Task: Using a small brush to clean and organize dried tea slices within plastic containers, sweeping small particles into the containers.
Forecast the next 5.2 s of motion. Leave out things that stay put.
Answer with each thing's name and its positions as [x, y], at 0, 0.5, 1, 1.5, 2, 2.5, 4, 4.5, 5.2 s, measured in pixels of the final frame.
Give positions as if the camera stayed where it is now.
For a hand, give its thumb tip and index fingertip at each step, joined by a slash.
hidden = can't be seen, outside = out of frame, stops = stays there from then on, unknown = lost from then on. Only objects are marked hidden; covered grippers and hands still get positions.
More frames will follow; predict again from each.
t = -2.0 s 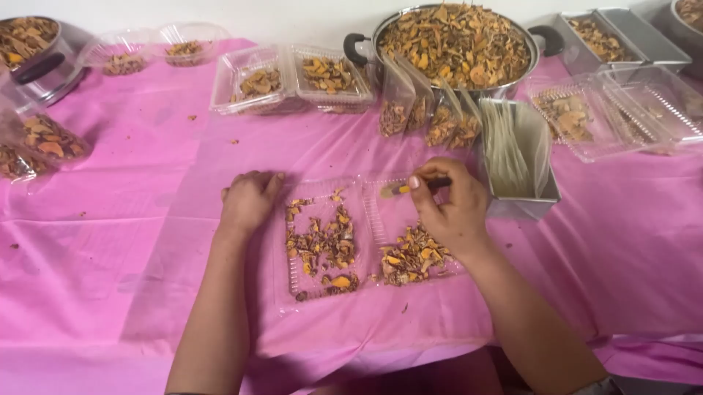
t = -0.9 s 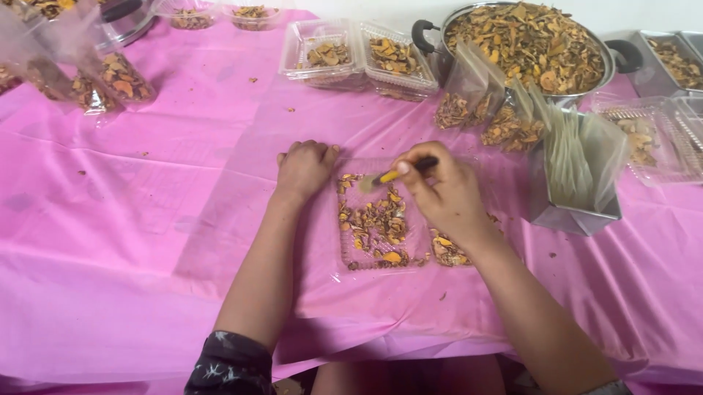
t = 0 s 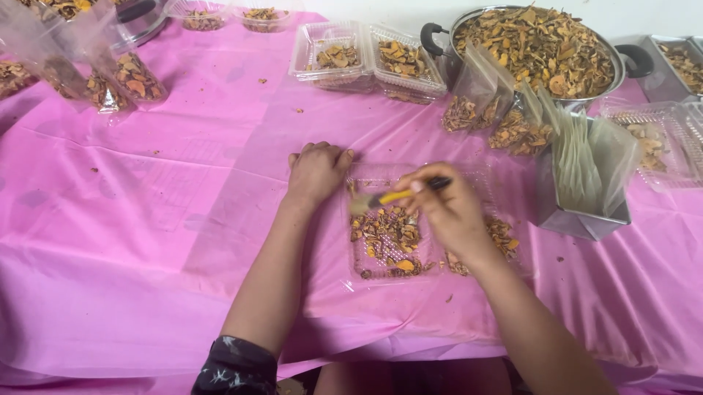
small yellow-handled brush: [399, 195] [421, 176] [404, 175] [389, 191] [402, 176] [390, 192] [424, 189] [416, 186] [410, 182]
right hand: [414, 185]/[409, 182] [447, 166]/[443, 162] [431, 171]/[425, 165] [405, 182]/[398, 182] [428, 170]/[422, 166] [408, 179]/[400, 180] [432, 177]/[433, 181] [416, 188]/[419, 182] [414, 182]/[415, 173]

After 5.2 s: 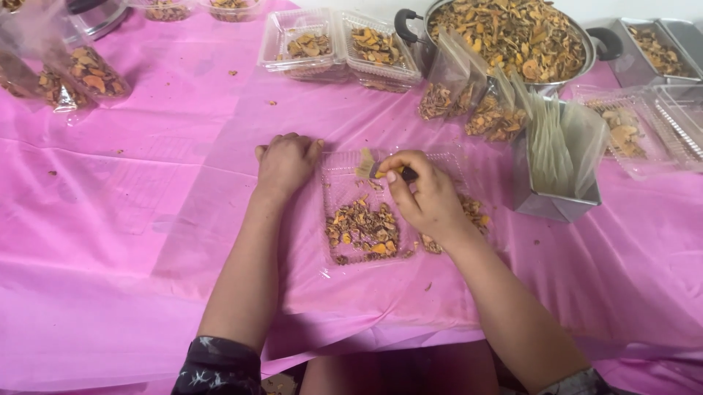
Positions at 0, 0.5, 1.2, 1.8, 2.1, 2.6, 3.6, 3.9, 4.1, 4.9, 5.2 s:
small yellow-handled brush: [383, 171] [388, 173] [382, 175] [397, 168] [391, 182] [399, 189] [393, 163] [407, 177] [395, 179] [570, 277] [558, 283]
open clear plastic clamshell container with tea slices: [406, 208] [406, 208] [406, 208] [406, 208] [406, 208] [406, 208] [406, 208] [406, 208] [406, 208] [406, 208] [402, 253]
left hand: [320, 143]/[313, 155] [322, 143]/[313, 155] [323, 144]/[313, 157] [320, 144]/[312, 155] [321, 143]/[312, 153] [322, 142]/[313, 154] [317, 140]/[308, 150] [302, 136]/[295, 148] [304, 136]/[296, 147] [403, 195]/[408, 185] [418, 251]/[410, 259]
right hand: [387, 171]/[388, 162] [390, 180]/[385, 169] [383, 183]/[382, 161] [423, 158]/[416, 150] [420, 160]/[406, 153] [442, 152]/[424, 152] [423, 142]/[416, 146] [463, 132]/[446, 145] [423, 148]/[416, 158] [673, 305]/[639, 307] [654, 306]/[619, 313]

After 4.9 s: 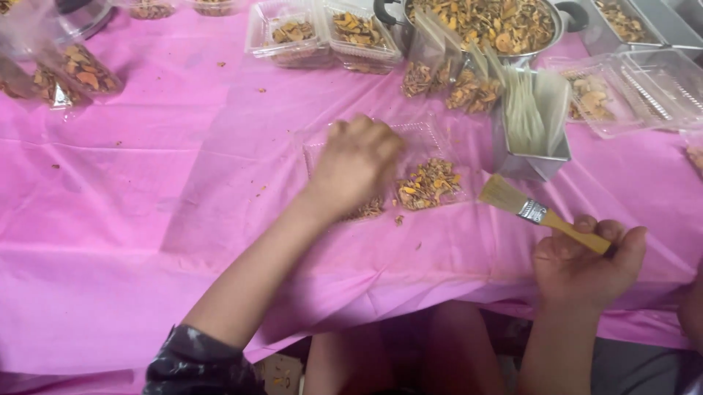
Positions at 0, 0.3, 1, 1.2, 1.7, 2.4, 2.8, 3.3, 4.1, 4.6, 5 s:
small yellow-handled brush: [549, 218] [541, 229] [536, 232] [532, 232] [535, 232] [516, 203] [496, 181] [492, 197] [567, 229] [471, 157] [421, 107]
open clear plastic clamshell container with tea slices: [383, 170] [386, 176] [387, 168] [390, 168] [394, 167] [400, 184] [400, 184] [400, 184] [400, 184] [381, 155] [386, 157]
small dried tea slice: hidden hidden hidden hidden hidden hidden [406, 143] [370, 152] hidden hidden hidden
left hand: [393, 156]/[397, 147] [411, 204]/[404, 213] [409, 212]/[396, 226] [407, 213]/[403, 220] [413, 216]/[412, 213] [376, 183]/[385, 187] [406, 146]/[409, 139] [374, 154]/[376, 148] [296, 143]/[298, 156] [307, 144]/[299, 129] [319, 145]/[301, 127]
right hand: [638, 230]/[609, 235] [625, 238]/[595, 247] [622, 239]/[588, 248] [621, 239]/[588, 245] [627, 241]/[591, 247] [598, 213]/[582, 218] [595, 230]/[565, 205] [574, 253]/[549, 230] [662, 270]/[636, 255] [563, 152]/[536, 163] [457, 75]/[443, 93]

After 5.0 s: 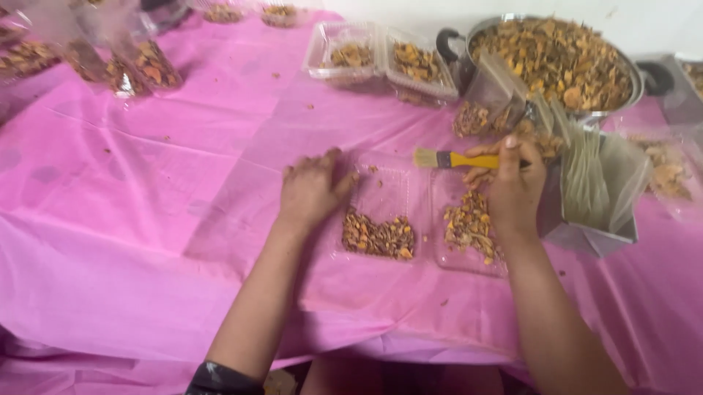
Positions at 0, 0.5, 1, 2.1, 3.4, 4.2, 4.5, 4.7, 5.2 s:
small yellow-handled brush: [470, 160] [508, 168] [502, 169] [513, 206] [513, 180] [457, 274] [515, 322] [553, 330] [475, 257]
small dried tea slice: hidden hidden hidden hidden [414, 227] [401, 171] hidden hidden hidden
left hand: [354, 178]/[339, 155] [346, 185]/[343, 160] [345, 182]/[341, 162] [343, 181]/[338, 164] [411, 219]/[390, 217] [402, 173]/[411, 169] [377, 186]/[380, 187] [400, 251]/[391, 244] [413, 209]/[413, 212]
right hand: [517, 135]/[497, 149] [516, 138]/[511, 155] [507, 147]/[501, 163] [540, 141]/[514, 181] [545, 149]/[514, 174] [505, 294]/[496, 295] [612, 382]/[588, 372] outside/[638, 388] [539, 322]/[537, 301]

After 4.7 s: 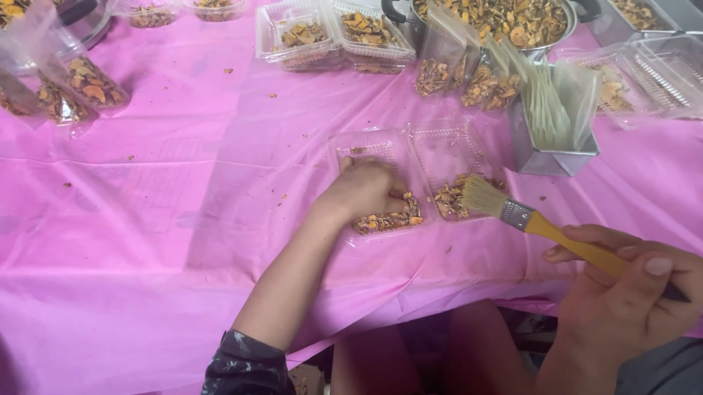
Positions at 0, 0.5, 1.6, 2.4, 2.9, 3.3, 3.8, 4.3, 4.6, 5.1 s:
small yellow-handled brush: [555, 233] [478, 186] [441, 152] [465, 122] [461, 114] [457, 102] [444, 111] [437, 114] [432, 116] [444, 125]
small dried tea slice: hidden [404, 163] [379, 122] [368, 116] hidden hidden hidden hidden hidden hidden
left hand: [398, 210]/[389, 206] [402, 167]/[403, 170] [376, 125]/[384, 128] [369, 122]/[371, 121] [345, 143]/[346, 133] [342, 123]/[334, 117] [346, 122]/[336, 117] [365, 128]/[356, 127] [338, 123]/[328, 116] [363, 146]/[358, 136]
right hand: [660, 257]/[632, 259] [547, 222]/[539, 209] [459, 142]/[441, 150] [517, 103]/[491, 117] [497, 89]/[469, 109] [509, 73]/[491, 86] [497, 84]/[478, 93] [488, 96]/[475, 97] [477, 98]/[468, 101] [482, 106]/[470, 109]

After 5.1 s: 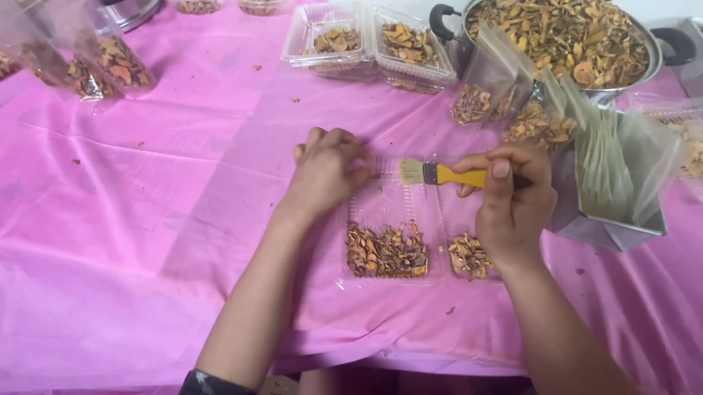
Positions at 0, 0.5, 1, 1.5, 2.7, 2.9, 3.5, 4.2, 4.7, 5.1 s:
small yellow-handled brush: [459, 176] [465, 178] [469, 199] [491, 172] [481, 202] [462, 209] [488, 191] [455, 222] [504, 200] [506, 193]
small dried tea slice: hidden hidden hidden [375, 158] [391, 166] [380, 155] hidden hidden hidden hidden
left hand: [370, 175]/[367, 162] [388, 244]/[388, 235] [395, 176]/[382, 188] [374, 159]/[371, 168] [389, 166]/[396, 161] [380, 151]/[383, 149] [362, 252]/[380, 240] [375, 193]/[379, 186] [363, 179]/[364, 187] [353, 180]/[359, 182]
right hand: [510, 164]/[495, 161] [518, 167]/[502, 161] [535, 215]/[519, 202] [560, 139]/[515, 162] [541, 181]/[515, 181] [496, 181]/[478, 190] [530, 169]/[512, 176] [488, 218]/[494, 224] [561, 193]/[551, 188] [554, 182]/[552, 182]

